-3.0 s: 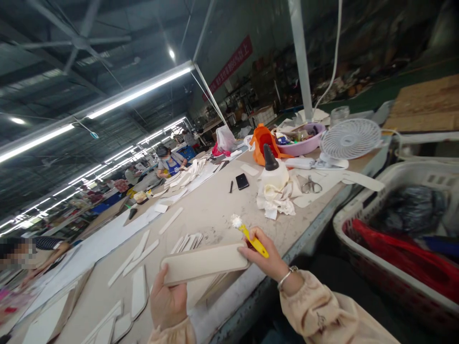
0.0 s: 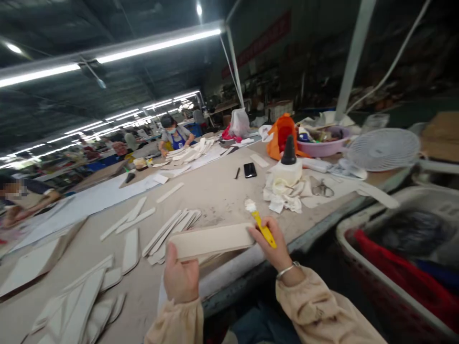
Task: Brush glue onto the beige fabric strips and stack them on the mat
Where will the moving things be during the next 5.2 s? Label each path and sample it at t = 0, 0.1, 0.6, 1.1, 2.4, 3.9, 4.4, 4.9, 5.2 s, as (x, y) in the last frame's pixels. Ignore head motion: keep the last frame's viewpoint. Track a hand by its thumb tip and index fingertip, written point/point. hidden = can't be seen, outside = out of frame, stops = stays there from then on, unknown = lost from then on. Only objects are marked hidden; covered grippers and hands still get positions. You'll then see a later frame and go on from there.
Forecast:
yellow glue brush: (262, 226) (263, 226) (261, 228) (258, 230) hidden hidden (290, 178) (267, 201) (210, 238)
layered beige fabric strip: (210, 241) (212, 241) (215, 242) (215, 245) (133, 276) hidden (127, 258) stops
left hand: (173, 244)/(179, 232) (173, 243)/(180, 232) (176, 241)/(178, 235) (199, 242)/(196, 236) (131, 262)/(130, 259) unknown

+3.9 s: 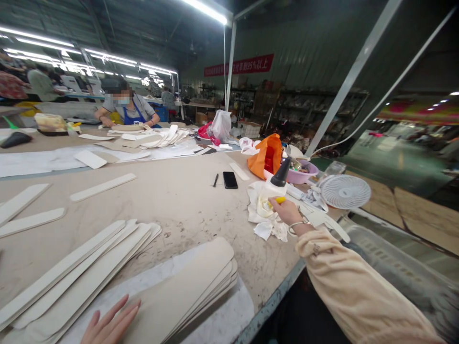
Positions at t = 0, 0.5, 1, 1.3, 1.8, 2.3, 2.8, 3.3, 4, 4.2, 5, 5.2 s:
yellow glue brush: hidden (287, 203) (283, 236) (194, 306) (200, 289) (245, 248) (186, 318) (246, 253) (180, 310) (211, 276) (242, 244) (252, 243)

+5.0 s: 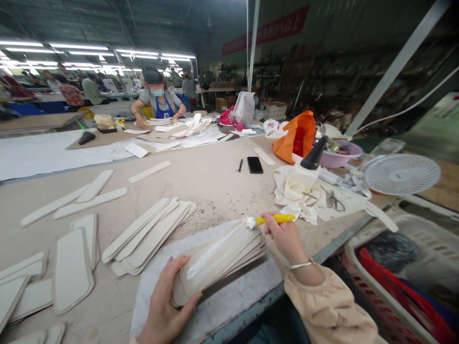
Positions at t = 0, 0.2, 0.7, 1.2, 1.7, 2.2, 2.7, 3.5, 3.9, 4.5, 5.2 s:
yellow glue brush: (271, 220) (282, 219) (228, 288) (256, 251) (264, 240) (243, 251) (261, 232) (269, 236) (256, 253) (274, 242) (294, 229)
left hand: (194, 289)/(184, 261) (193, 290)/(183, 261) (193, 290)/(183, 261) (195, 290)/(185, 261) (195, 290)/(185, 261) (196, 291)/(186, 262) (195, 289)/(185, 261) (192, 288)/(184, 261) (190, 291)/(184, 264) (166, 289)/(165, 260) (126, 238)/(124, 237)
right hand: (265, 213)/(265, 230) (275, 214)/(272, 224) (220, 290)/(213, 288) (249, 244)/(246, 255) (257, 235)/(253, 244) (233, 249)/(232, 261) (255, 227)/(254, 241) (264, 233)/(258, 240) (254, 244)/(250, 257) unknown

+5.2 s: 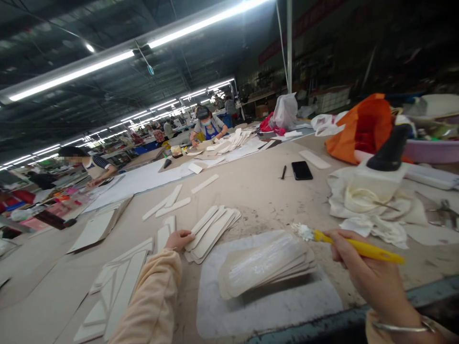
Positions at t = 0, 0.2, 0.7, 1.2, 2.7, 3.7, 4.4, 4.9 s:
yellow glue brush: (346, 245) (348, 244) (351, 239) (344, 241) (316, 239) (302, 237) (304, 234) (307, 231)
off-white rounded strip: (201, 224) (202, 222) (202, 227) (208, 231) (269, 262) (259, 263) stops
off-white rounded strip: hidden hidden (206, 230) (211, 233) (206, 249) stops
left hand: (192, 235)/(190, 234) (193, 236)/(189, 233) (188, 237)/(188, 239) (198, 249)/(199, 254) (229, 256)/(231, 255) (229, 297)/(228, 285) (229, 294)/(232, 284) (227, 291)/(231, 282)
right hand: (334, 237)/(330, 240) (336, 235)/(332, 239) (342, 237)/(332, 228) (333, 239)/(325, 231) (299, 244)/(313, 238) (288, 243)/(299, 238) (296, 244)/(297, 236) (294, 244)/(301, 232)

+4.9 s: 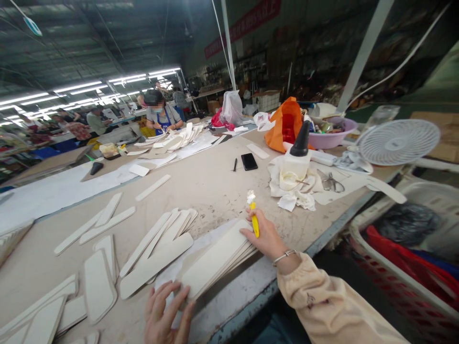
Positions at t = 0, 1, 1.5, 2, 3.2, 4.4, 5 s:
yellow glue brush: (254, 215) (289, 212) (325, 218) (332, 216) (308, 218) (287, 223) (277, 227)
off-white rounded strip: (216, 260) (248, 271) (304, 294) (335, 308) (301, 289) (287, 280) (293, 282)
beige fabric backing strip: (216, 260) (257, 277) (325, 305) (366, 323) (316, 297) (293, 284) (297, 283)
left hand: (185, 301)/(188, 290) (243, 264)/(240, 266) (293, 281)/(283, 267) unknown
right hand: (244, 230)/(249, 218) (273, 224)/(286, 217) (312, 233)/(322, 225) (317, 228)/(328, 223) (292, 226)/(305, 220) (282, 227)/(283, 227) (273, 237)/(272, 232)

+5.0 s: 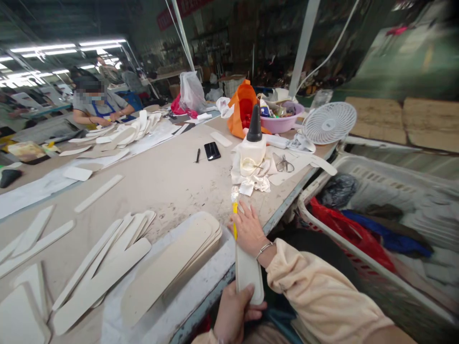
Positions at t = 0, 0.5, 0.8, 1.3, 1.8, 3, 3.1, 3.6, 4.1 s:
yellow glue brush: (235, 214) (241, 195) (243, 201) (236, 225) (263, 209) (283, 206) (283, 206) (278, 207) (274, 203)
off-white rounded strip: (248, 263) (248, 250) (248, 252) (249, 264) (254, 256) (264, 257) (264, 260) (264, 262) (262, 256)
beige fabric backing strip: (249, 264) (248, 251) (249, 253) (249, 265) (255, 258) (266, 259) (266, 261) (265, 263) (263, 257)
left hand: (256, 282)/(255, 285) (256, 281)/(254, 285) (255, 283)/(254, 286) (258, 278)/(255, 279) (254, 277)/(258, 277) (266, 287)/(261, 283) (266, 286)/(261, 283) (263, 288)/(260, 285) (271, 300)/(268, 290)
right hand: (231, 225)/(231, 220) (235, 203)/(236, 198) (237, 207)/(237, 206) (232, 235)/(232, 231) (256, 212)/(257, 209) (270, 209)/(284, 212) (269, 208)/(283, 211) (266, 208)/(278, 210) (260, 211)/(274, 210)

